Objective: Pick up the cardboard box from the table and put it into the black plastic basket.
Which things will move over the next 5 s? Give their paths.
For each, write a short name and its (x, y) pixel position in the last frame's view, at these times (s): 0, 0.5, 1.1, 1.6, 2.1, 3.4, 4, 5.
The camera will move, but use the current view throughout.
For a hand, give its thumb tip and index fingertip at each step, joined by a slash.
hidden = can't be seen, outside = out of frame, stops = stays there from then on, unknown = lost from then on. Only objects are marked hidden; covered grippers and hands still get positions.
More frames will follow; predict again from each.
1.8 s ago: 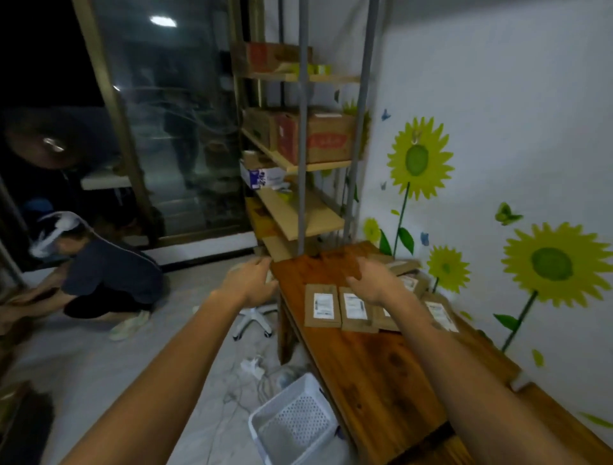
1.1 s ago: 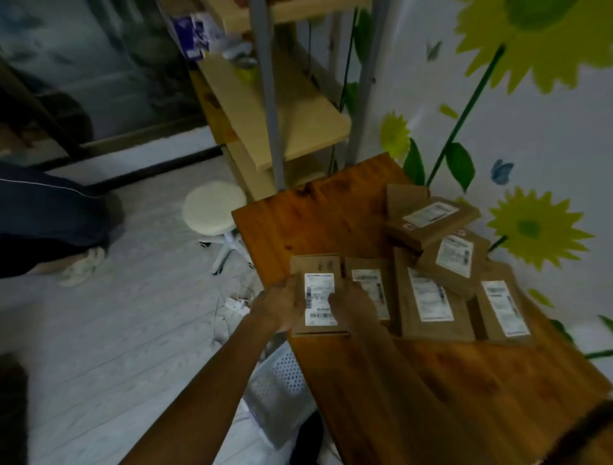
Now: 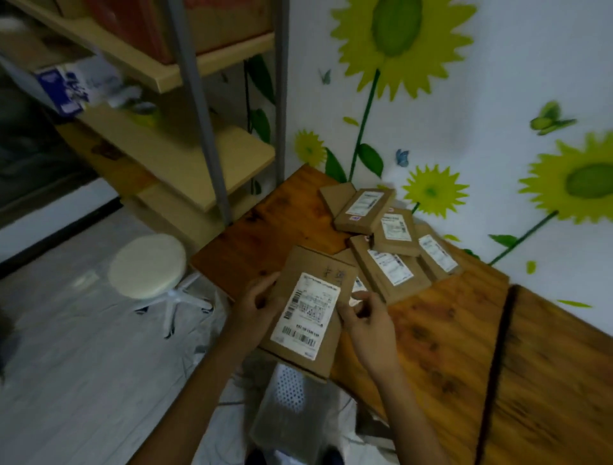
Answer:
flat cardboard box with black handwriting: (308, 311) (436, 449) outside outside outside outside outside outside
left hand: (286, 293)/(282, 270) (482, 385)/(503, 370) outside outside outside outside outside outside
right hand: (342, 296)/(348, 297) (514, 422)/(500, 412) outside outside outside outside outside outside

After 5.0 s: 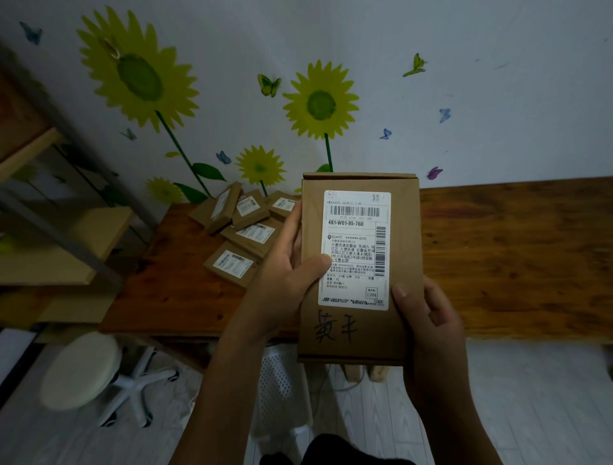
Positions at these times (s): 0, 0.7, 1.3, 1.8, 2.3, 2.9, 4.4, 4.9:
flat cardboard box with black handwriting: (358, 268) (363, 264) (371, 258) (351, 266) (313, 258) outside outside outside
left hand: (327, 259)/(306, 202) (330, 279)/(315, 212) (342, 300)/(318, 223) (312, 257)/(300, 235) (280, 233)/(275, 227) outside outside outside
right hand: (399, 298)/(394, 270) (399, 287)/(396, 267) (403, 288)/(397, 268) (381, 292)/(380, 271) (339, 268)/(337, 260) outside outside outside

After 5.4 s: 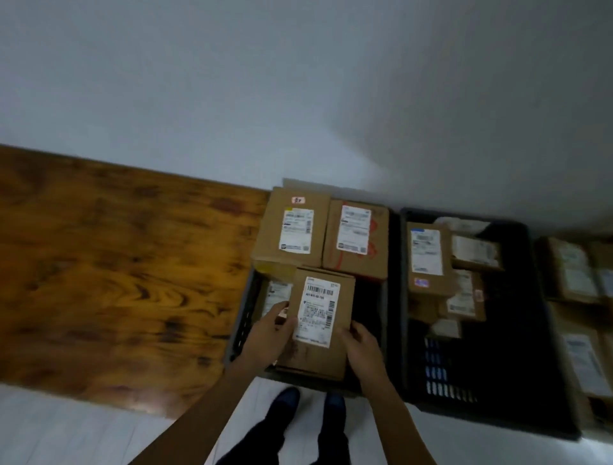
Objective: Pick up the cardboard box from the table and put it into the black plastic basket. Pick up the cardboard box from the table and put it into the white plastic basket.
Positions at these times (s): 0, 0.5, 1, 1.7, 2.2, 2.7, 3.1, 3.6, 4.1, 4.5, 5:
flat cardboard box with black handwriting: (318, 323) (297, 326) (280, 323) (277, 322) (276, 322) (274, 329) (274, 329) hidden hidden hidden hidden
left hand: (296, 316)/(294, 303) (281, 332)/(270, 319) (282, 338)/(271, 317) (280, 338)/(272, 309) (280, 329)/(275, 306) (302, 253)/(293, 225) (318, 165)/(292, 112) unknown
right hand: (338, 324)/(339, 318) (316, 315)/(319, 318) (294, 325)/(293, 324) (290, 321)/(292, 320) (301, 312)/(301, 317) (333, 251)/(339, 238) (375, 166)/(387, 128) outside unknown

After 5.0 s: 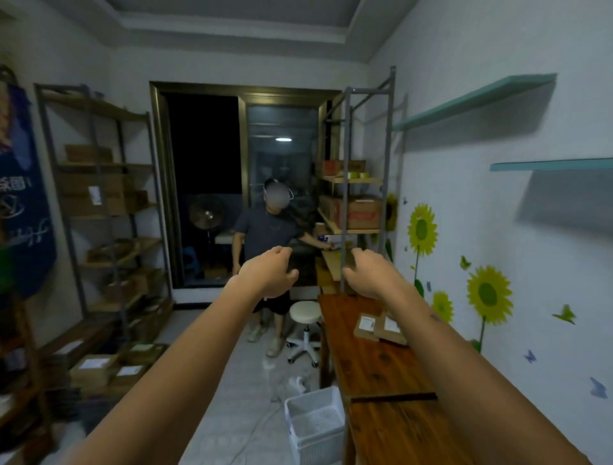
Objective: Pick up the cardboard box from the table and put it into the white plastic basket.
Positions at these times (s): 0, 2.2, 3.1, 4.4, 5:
flat cardboard box with red-bordered sticker: hidden (398, 302) (370, 268) (325, 276) (319, 279)
left hand: (297, 268)/(290, 249) (390, 296)/(389, 300) (363, 264)/(366, 262) (339, 260)/(343, 261) (334, 265)/(338, 263)
right hand: (344, 266)/(353, 248) (399, 297)/(405, 304) (373, 268)/(380, 269) (323, 274)/(336, 274) (317, 277)/(330, 276)

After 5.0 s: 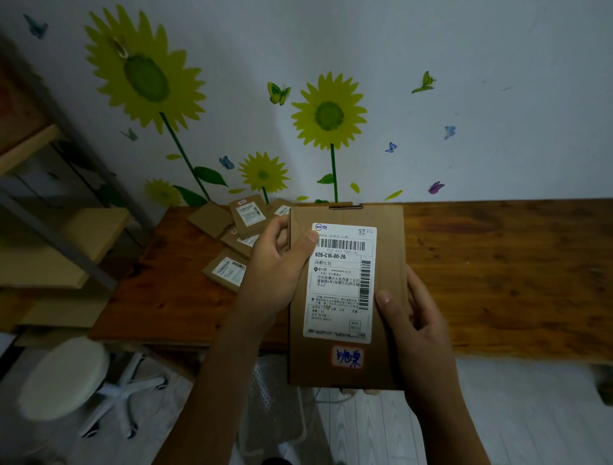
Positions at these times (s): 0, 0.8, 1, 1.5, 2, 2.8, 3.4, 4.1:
flat cardboard box with red-bordered sticker: (346, 295) (353, 301) (352, 302) (349, 300) (350, 302) (349, 305) (353, 304) (360, 296)
left hand: (312, 233)/(312, 220) (320, 245)/(319, 218) (317, 251)/(311, 218) (316, 261)/(311, 224) (316, 275)/(313, 233) (314, 285)/(309, 238) (320, 294)/(319, 250) (329, 311)/(325, 255)
right hand: (381, 296)/(398, 258) (392, 304)/(406, 261) (391, 305)/(403, 263) (388, 303)/(398, 260) (389, 306)/(400, 263) (387, 309)/(398, 267) (391, 308)/(403, 269) (397, 301)/(411, 264)

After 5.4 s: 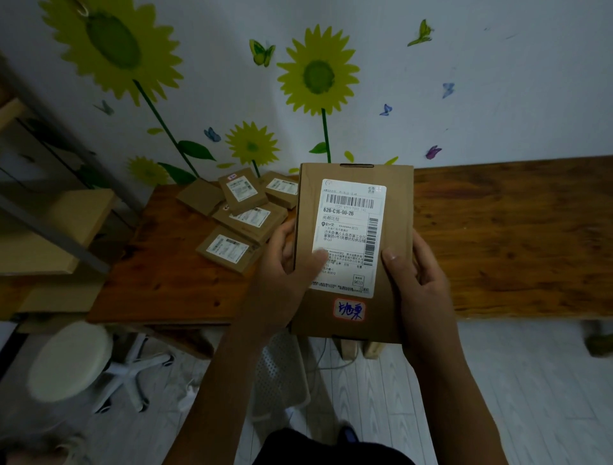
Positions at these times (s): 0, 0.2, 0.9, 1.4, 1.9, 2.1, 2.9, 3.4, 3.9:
flat cardboard box with red-bordered sticker: (353, 252) (355, 248) (344, 256) (427, 262) outside outside hidden outside outside
left hand: (325, 257)/(312, 221) (341, 290)/(319, 223) (309, 243)/(307, 242) (402, 222)/(405, 199) outside outside unknown
right hand: (389, 254)/(401, 220) (389, 251)/(402, 218) (378, 254)/(392, 225) (477, 272)/(476, 257) outside outside unknown

